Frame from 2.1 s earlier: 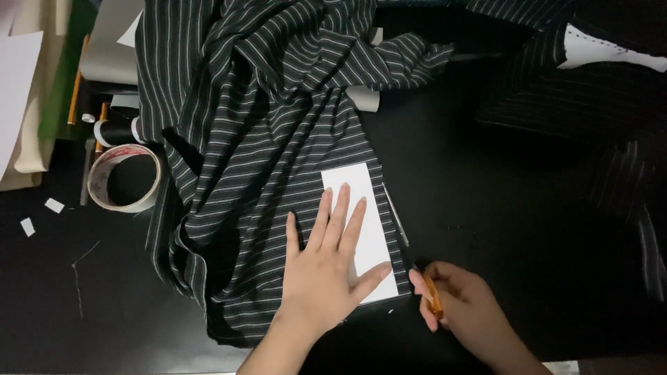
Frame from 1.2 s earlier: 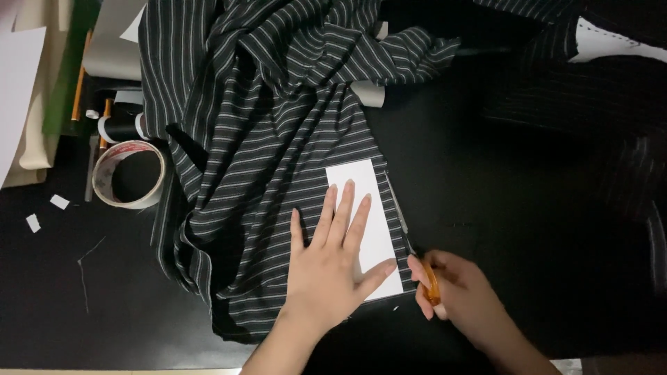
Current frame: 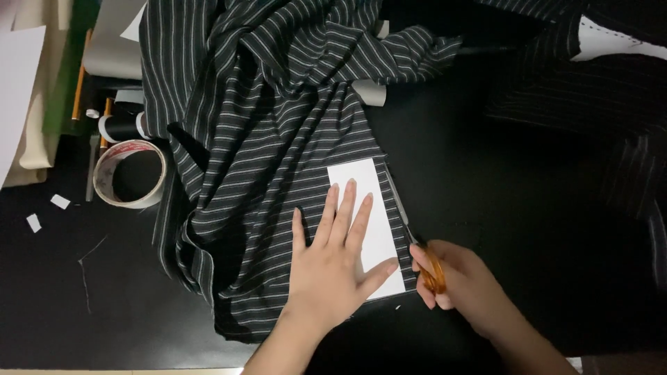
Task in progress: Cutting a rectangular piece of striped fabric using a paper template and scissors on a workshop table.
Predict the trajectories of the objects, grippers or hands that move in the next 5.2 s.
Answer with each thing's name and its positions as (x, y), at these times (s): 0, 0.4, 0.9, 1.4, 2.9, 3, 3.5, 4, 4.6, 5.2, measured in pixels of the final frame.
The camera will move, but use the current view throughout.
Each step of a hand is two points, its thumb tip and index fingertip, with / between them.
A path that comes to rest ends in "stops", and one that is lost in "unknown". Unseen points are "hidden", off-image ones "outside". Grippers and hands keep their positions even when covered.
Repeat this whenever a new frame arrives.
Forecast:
orange-handled scissors: (415, 242) (416, 228) (416, 221) (437, 238) (445, 205) (438, 219) (420, 217) (416, 222) (466, 194) (460, 158)
right hand: (409, 244)/(419, 275) (411, 235)/(418, 261) (414, 227)/(417, 257) (437, 245)/(437, 271) (451, 215)/(458, 220) (447, 229)/(449, 220) (421, 229)/(422, 250) (411, 231)/(412, 251) (487, 206)/(479, 208) (476, 160)/(486, 177)

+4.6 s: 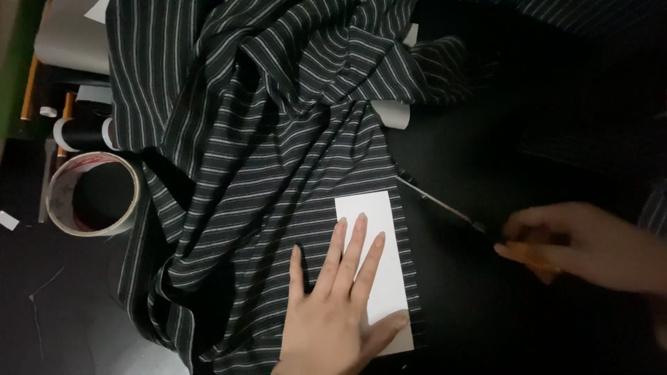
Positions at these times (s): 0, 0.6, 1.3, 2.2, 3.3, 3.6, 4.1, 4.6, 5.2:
orange-handled scissors: (490, 233) (490, 195) (479, 157) (485, 166) (461, 173) (454, 173) (453, 172) (453, 172) (435, 172)
right hand: (514, 252)/(503, 250) (510, 201)/(517, 219) (515, 151)/(498, 151) (510, 175)/(518, 180) (477, 189)/(513, 189) (470, 190)/(494, 196) (470, 185)/(490, 194) (470, 186)/(497, 188) (452, 186)/(490, 179)

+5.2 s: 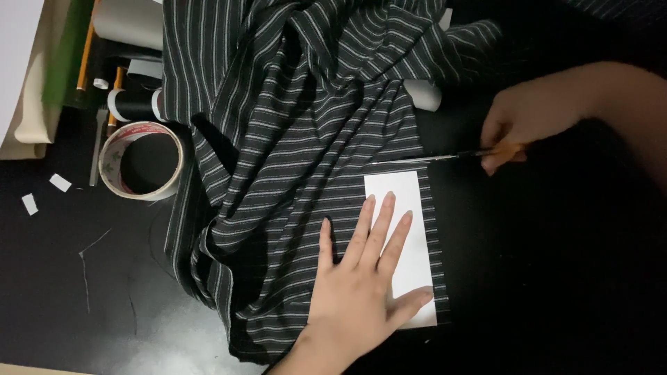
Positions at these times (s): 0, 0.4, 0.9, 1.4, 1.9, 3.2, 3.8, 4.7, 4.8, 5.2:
orange-handled scissors: (465, 155) (465, 155) (451, 155) (455, 154) (438, 154) (545, 367) outside outside outside (483, 346)
black striped fabric: (306, 154) (306, 154) (306, 154) (306, 154) (306, 154) (306, 154) (306, 154) (300, 162) (298, 163) (298, 170)
left hand: (432, 293)/(407, 213) (431, 293)/(407, 213) (432, 294)/(406, 213) (433, 295)/(407, 213) (433, 294)/(407, 214) (419, 297)/(416, 244) (422, 302)/(415, 251) outside outside (356, 370)/(349, 373)
right hand: (481, 170)/(521, 163) (485, 171)/(508, 175) (468, 169)/(504, 161) (475, 166)/(507, 163) (456, 170)/(491, 163) outside outside outside outside (501, 361)/outside

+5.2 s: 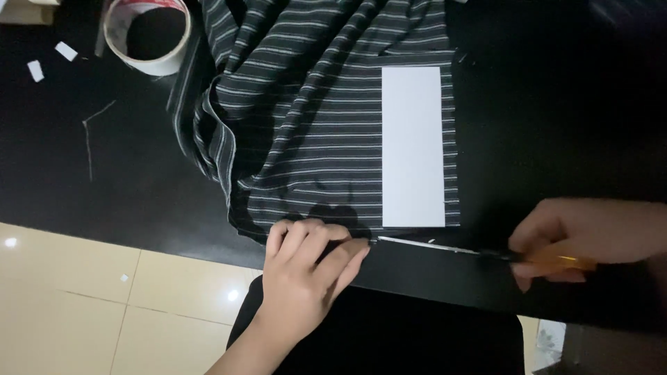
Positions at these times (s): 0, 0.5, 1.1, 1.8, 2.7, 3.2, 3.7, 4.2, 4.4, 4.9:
orange-handled scissors: (498, 255) (492, 243) (494, 251) (501, 256) (486, 249) (486, 250) (502, 269) (425, 330) (409, 332) (373, 313)
black striped fabric: (318, 60) (317, 74) (319, 75) (319, 75) (318, 76) (319, 76) (321, 72) (322, 55) stops
left hand: (366, 245)/(359, 245) (365, 238)/(360, 236) (368, 241)/(368, 237) (373, 232)/(365, 236) (371, 233)/(366, 237) (370, 232)/(367, 233) (358, 231)/(347, 234) (352, 241)/(349, 238) (355, 243)/(351, 241) (352, 247)/(348, 248)
right hand: (516, 268)/(528, 287) (515, 260)/(525, 268) (519, 268)/(543, 258) (523, 275)/(549, 267) (504, 274)/(541, 251) (501, 260)/(525, 267) (519, 291)/(540, 289) (438, 356)/outside (416, 359)/outside (371, 349)/(365, 356)

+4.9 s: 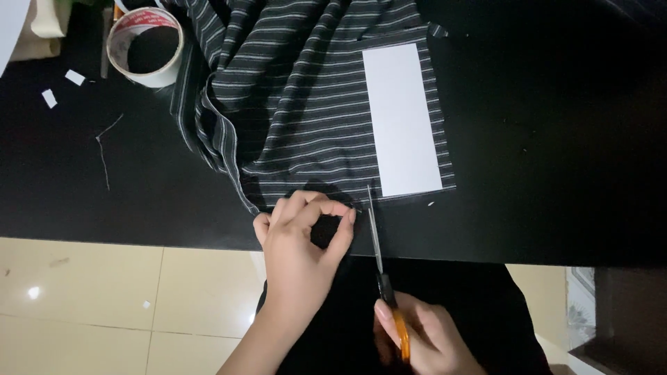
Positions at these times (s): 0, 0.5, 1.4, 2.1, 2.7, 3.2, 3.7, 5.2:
orange-handled scissors: (385, 285) (380, 279) (385, 285) (382, 258) (381, 254) (381, 249) (381, 253) (380, 220)
black striped fabric: (302, 50) (305, 42) (306, 45) (305, 38) (306, 36) (305, 34) (307, 36) (304, 11)
left hand: (354, 216)/(349, 219) (354, 217)/(350, 219) (355, 215)/(350, 217) (355, 215)/(351, 217) (353, 213)/(349, 213) (354, 215)/(350, 215) (363, 217)/(346, 187) (352, 185)/(350, 174)
right hand: (387, 319)/(383, 327) (382, 308)/(378, 322) (380, 316)/(388, 331) (377, 277)/(379, 306) (374, 283)/(383, 298) (377, 265)/(382, 300) (374, 268)/(382, 302) (377, 236)/(378, 271)

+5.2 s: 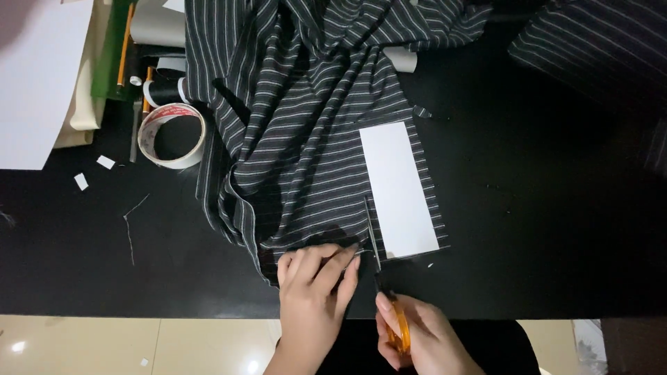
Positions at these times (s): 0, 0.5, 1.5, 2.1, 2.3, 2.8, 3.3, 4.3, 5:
orange-handled scissors: (382, 283) (384, 282) (386, 266) (384, 264) (386, 263) (381, 250) (377, 243) (373, 219) (374, 219)
right hand: (381, 299)/(384, 333) (386, 304)/(392, 327) (380, 276)/(385, 314) (380, 276)/(385, 313) (381, 276)/(385, 317) (376, 260)/(379, 302) (371, 251)/(373, 289) (368, 228)/(370, 268) (369, 227)/(375, 266)

